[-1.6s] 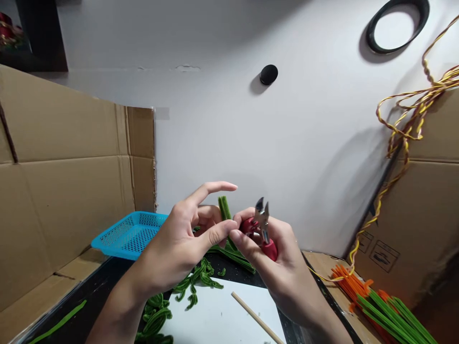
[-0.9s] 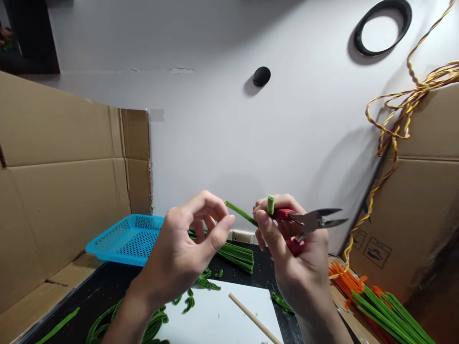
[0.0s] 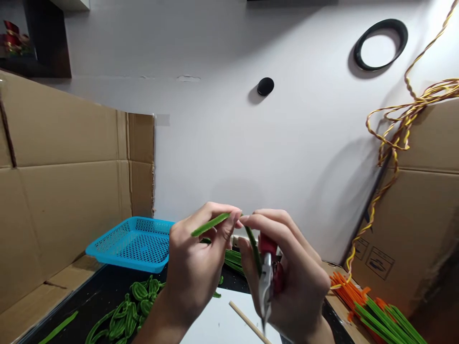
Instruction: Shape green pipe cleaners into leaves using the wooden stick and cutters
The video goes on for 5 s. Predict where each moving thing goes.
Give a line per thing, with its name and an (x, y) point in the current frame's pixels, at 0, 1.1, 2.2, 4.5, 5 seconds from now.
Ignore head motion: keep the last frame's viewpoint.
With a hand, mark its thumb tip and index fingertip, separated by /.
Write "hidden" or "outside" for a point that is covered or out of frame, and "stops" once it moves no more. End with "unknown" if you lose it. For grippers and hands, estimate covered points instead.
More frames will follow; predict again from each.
red-handled cutters: (268, 272) (316, 227) (322, 225) hidden (263, 231)
green pipe cleaner: (237, 217) (234, 212) (235, 221) (242, 253) (241, 247)
left hand: (236, 213)/(241, 222) (237, 208)/(242, 223) (241, 215)/(245, 238) (224, 243)/(249, 260) (228, 238)/(223, 271)
right hand: (247, 245)/(245, 228) (269, 213)/(269, 213) (278, 211)/(278, 211) unknown

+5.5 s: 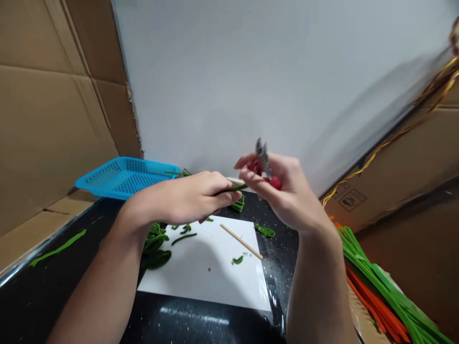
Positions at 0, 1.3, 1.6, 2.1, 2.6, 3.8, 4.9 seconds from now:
red-handled cutters: (263, 166) (276, 179) (282, 178) (277, 181) (275, 180) stops
green pipe cleaner: (235, 187) (231, 164) (232, 158) (223, 159) (222, 161) stops
left hand: (241, 197)/(225, 213) (259, 163)/(271, 182) (257, 148)/(272, 174) (254, 153)/(250, 185) (254, 153)/(249, 182) (251, 156)/(246, 185) (243, 159)/(253, 181)
right hand: (238, 170)/(237, 175) (262, 184)/(262, 184) (268, 184)/(266, 181) (266, 185)/(263, 185) (266, 185)/(268, 187) (267, 182)/(265, 184) (267, 185)/(265, 187)

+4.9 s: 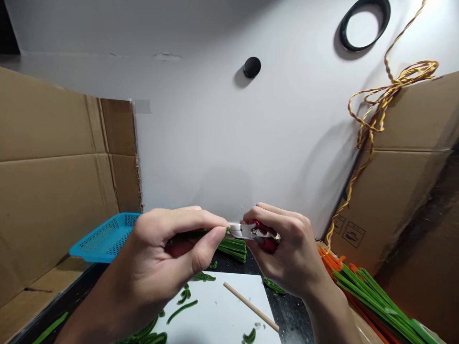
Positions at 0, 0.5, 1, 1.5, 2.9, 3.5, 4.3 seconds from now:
green pipe cleaner: (204, 232) (203, 232) (203, 231) (205, 226) (211, 222) stops
left hand: (221, 228)/(231, 245) (220, 229)/(227, 249) (221, 227)/(225, 250) (224, 219)/(229, 243) (226, 215)/(227, 240) stops
right hand: (253, 238)/(251, 240) (252, 236)/(249, 238) (251, 237)/(248, 239) (250, 233)/(253, 237) (249, 234)/(255, 239) (246, 235)/(263, 244) (248, 235)/(255, 237)

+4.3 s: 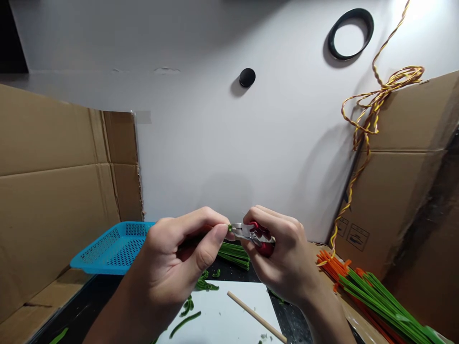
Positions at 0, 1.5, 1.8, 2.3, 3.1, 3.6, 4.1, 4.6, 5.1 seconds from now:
red-handled cutters: (254, 235) (255, 224) (267, 215) (227, 271) (237, 278) (255, 228) (266, 247) (262, 289) (251, 294)
green pipe cleaner: (211, 232) (212, 237) (214, 235) (216, 212) (219, 216) (224, 217) (224, 212) (224, 214) (217, 218)
left hand: (227, 224)/(228, 254) (232, 233)/(227, 231) (227, 231)/(224, 237) (222, 215)/(215, 223) (227, 219)/(215, 227) (226, 221)/(221, 231) (224, 218)/(220, 226) (223, 218)/(222, 224) (197, 213)/(218, 216)
right hand: (250, 242)/(256, 244) (225, 224)/(230, 239) (245, 215)/(246, 219) (228, 286)/(234, 279) (235, 271)/(247, 281) (244, 225)/(263, 234) (257, 237)/(258, 238) (250, 283)/(248, 278) (258, 299)/(244, 290)

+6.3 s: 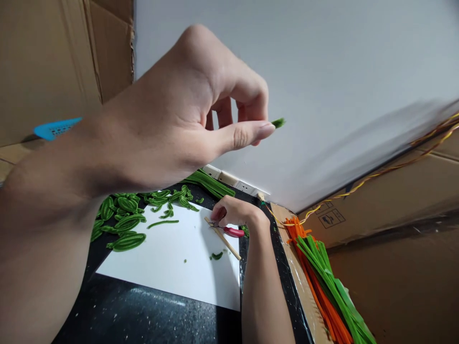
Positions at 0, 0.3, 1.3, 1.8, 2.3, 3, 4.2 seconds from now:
green pipe cleaner: (275, 124) (262, 149) (271, 110) (283, 100) (310, 123) (361, 110) (320, 113)
left hand: (279, 119)/(250, 148) (263, 151)/(244, 172) (279, 93)/(268, 120) (287, 109)/(290, 110) (310, 131)/(301, 119) (323, 109)/(337, 107) (330, 79)/(305, 125)

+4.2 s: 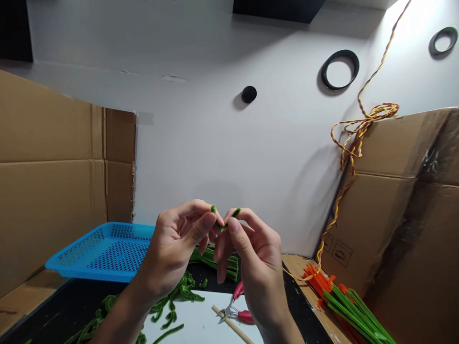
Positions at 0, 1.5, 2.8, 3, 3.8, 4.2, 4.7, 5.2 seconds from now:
green pipe cleaner: (224, 224) (228, 218) (225, 215) (229, 224) (240, 240) (245, 233) stops
left hand: (219, 215)/(224, 228) (229, 218)/(231, 221) (227, 211)/(230, 232) (232, 217)/(231, 245) (235, 225)/(221, 263) (238, 233)/(228, 265) (240, 228)/(231, 257) (231, 230)/(222, 257)
right hand: (231, 216)/(222, 231) (234, 219)/(233, 223) (235, 226)/(229, 220) (238, 223)/(247, 206) (227, 250)/(241, 233) (237, 236)/(248, 232) (231, 240)/(245, 232) (234, 239)/(243, 229)

